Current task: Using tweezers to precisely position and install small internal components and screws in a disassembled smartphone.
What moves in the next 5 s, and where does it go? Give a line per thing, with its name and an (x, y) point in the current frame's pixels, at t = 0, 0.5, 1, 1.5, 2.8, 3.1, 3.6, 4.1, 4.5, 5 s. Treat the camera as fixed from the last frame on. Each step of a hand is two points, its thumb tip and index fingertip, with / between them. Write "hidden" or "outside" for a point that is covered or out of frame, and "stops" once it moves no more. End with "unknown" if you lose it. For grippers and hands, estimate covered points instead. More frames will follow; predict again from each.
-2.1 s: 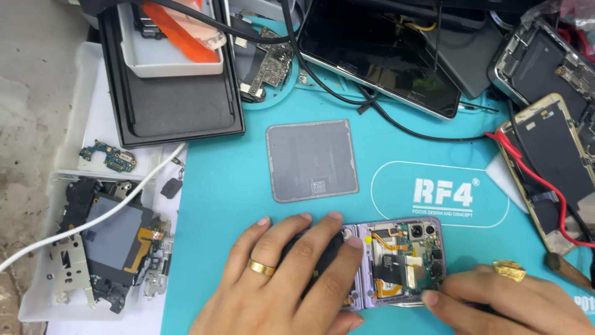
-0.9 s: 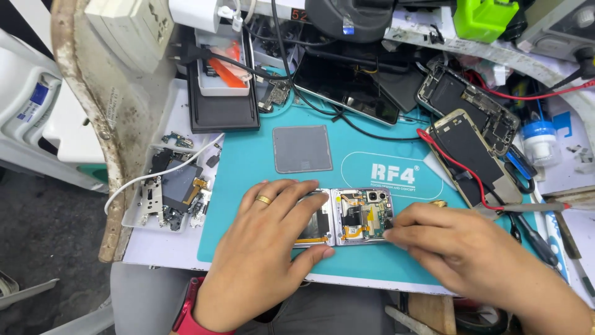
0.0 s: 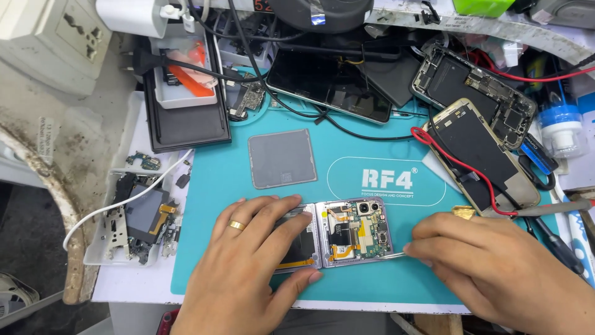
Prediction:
curved metal tweezers: (400, 255) (402, 258) (400, 264) (404, 263) (401, 264) (403, 264) (393, 266) (408, 273) (428, 266) (422, 262)
right hand: (432, 259)/(407, 252) (435, 263)/(412, 258) (429, 273)/(418, 273) (435, 266)/(419, 267) (436, 271)/(417, 270) (440, 271)/(420, 271) (431, 277)/(410, 271) (423, 279)/(415, 275) (425, 277)/(422, 263) (403, 308)/(378, 291)

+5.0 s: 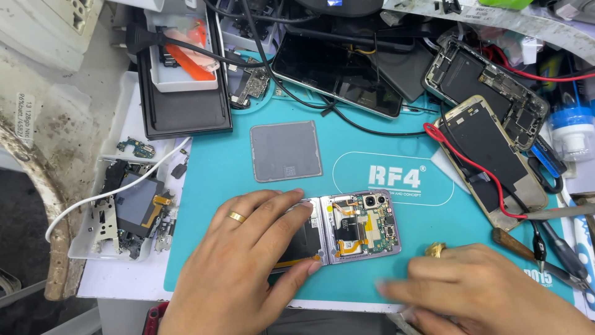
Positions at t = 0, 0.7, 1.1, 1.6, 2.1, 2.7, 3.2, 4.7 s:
curved metal tweezers: (428, 261) (420, 255) (417, 258) (413, 255) (413, 258) (416, 253) (416, 254) (492, 260)
left hand: (319, 263)/(311, 210) (312, 274)/(322, 218) (314, 275)/(320, 216) stops
right hand: (407, 307)/(380, 289) (449, 258)/(426, 247) (446, 259)/(422, 252) (441, 257)/(423, 251) (440, 262)/(421, 251) (441, 254)/(423, 246) (441, 255)/(422, 247) (444, 245)/(429, 261)

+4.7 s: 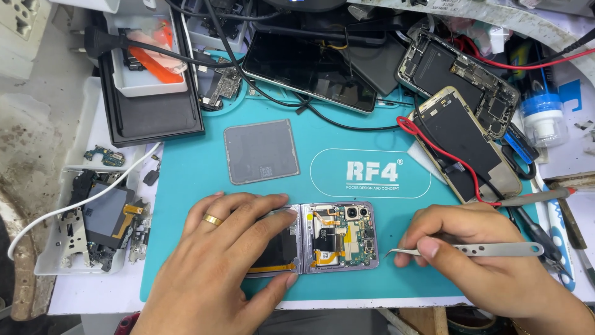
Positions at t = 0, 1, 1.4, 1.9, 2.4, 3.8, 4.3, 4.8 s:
curved metal tweezers: (465, 250) (458, 255) (459, 257) (460, 258) (460, 268) (512, 325) (461, 255) (453, 268)
left hand: (295, 276)/(294, 217) (296, 276)/(295, 218) (296, 276)/(295, 218) (295, 277)/(294, 218) (295, 277)/(294, 221) (379, 331)/(385, 325) (357, 307)/(359, 307) (358, 267)/(361, 239)
right hand: (419, 238)/(406, 255) (411, 240)/(400, 259) (410, 242)/(400, 262) (413, 247)/(403, 263) (417, 274)/(415, 267) outside (418, 244)/(414, 247) (409, 260)/(411, 255)

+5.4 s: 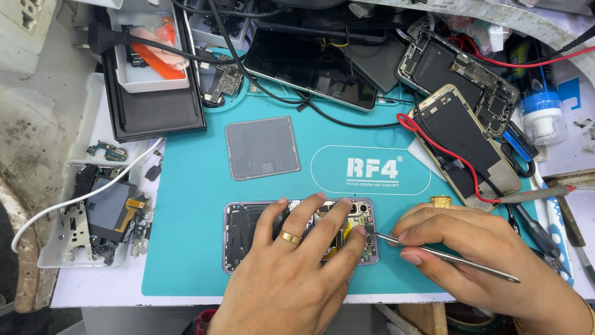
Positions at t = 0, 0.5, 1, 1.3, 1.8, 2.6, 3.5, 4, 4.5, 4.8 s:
curved metal tweezers: (446, 258) (448, 246) (455, 244) (448, 246) (444, 245) (442, 244) (493, 240) (492, 219) (446, 244) (447, 247)
left hand: (350, 265)/(359, 234) (350, 265)/(358, 233) (349, 265)/(360, 232) (349, 265)/(358, 232) (347, 265)/(358, 232) (348, 264)/(360, 229) (401, 260)/(389, 242) (398, 288)/(401, 298) (377, 303)/(376, 320) (321, 257)/(337, 236)
right hand: (407, 251)/(402, 246) (412, 244)/(404, 243) (414, 243)/(408, 238) (408, 245)/(401, 238) (405, 244)/(396, 239) (408, 247)/(401, 243) (463, 243)/(451, 239) (455, 207)/(453, 216) (408, 242)/(407, 237) (407, 244)/(404, 237)

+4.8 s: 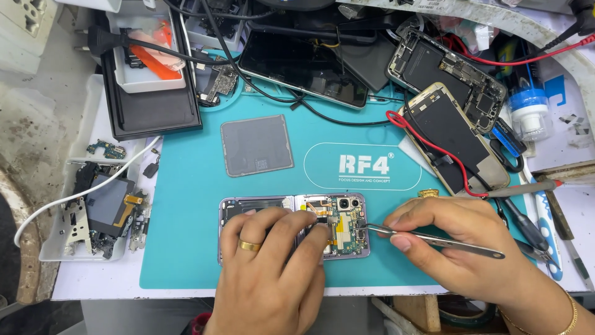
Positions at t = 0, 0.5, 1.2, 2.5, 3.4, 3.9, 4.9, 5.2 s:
left hand: (311, 250)/(326, 230) (314, 257)/(325, 227) (314, 258)/(323, 228) (346, 268)/(354, 237) (356, 278)/(355, 231) (340, 262)/(335, 220) stops

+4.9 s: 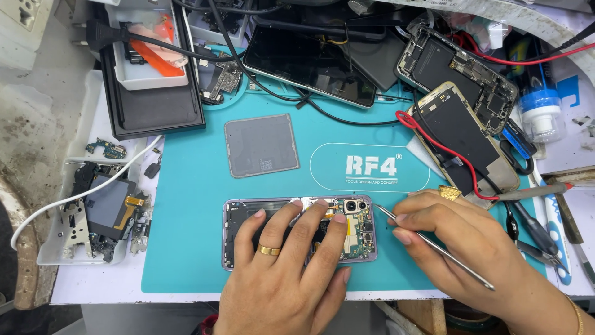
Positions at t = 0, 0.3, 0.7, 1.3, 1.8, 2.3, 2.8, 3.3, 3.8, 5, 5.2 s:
curved metal tweezers: (437, 248) (442, 245) (442, 237) (448, 235) (454, 237) (456, 250) (455, 242) (455, 244) (456, 244) (453, 245) (458, 242)
right hand: (401, 235)/(404, 227) (406, 234)/(407, 233) (408, 224)/(406, 218) (411, 224)/(409, 222) (412, 226)/(410, 233) (409, 242)/(414, 256) (412, 234)/(414, 249) (410, 238)/(415, 251) (411, 237)/(414, 250) (409, 238)/(414, 251) (413, 234)/(415, 249)

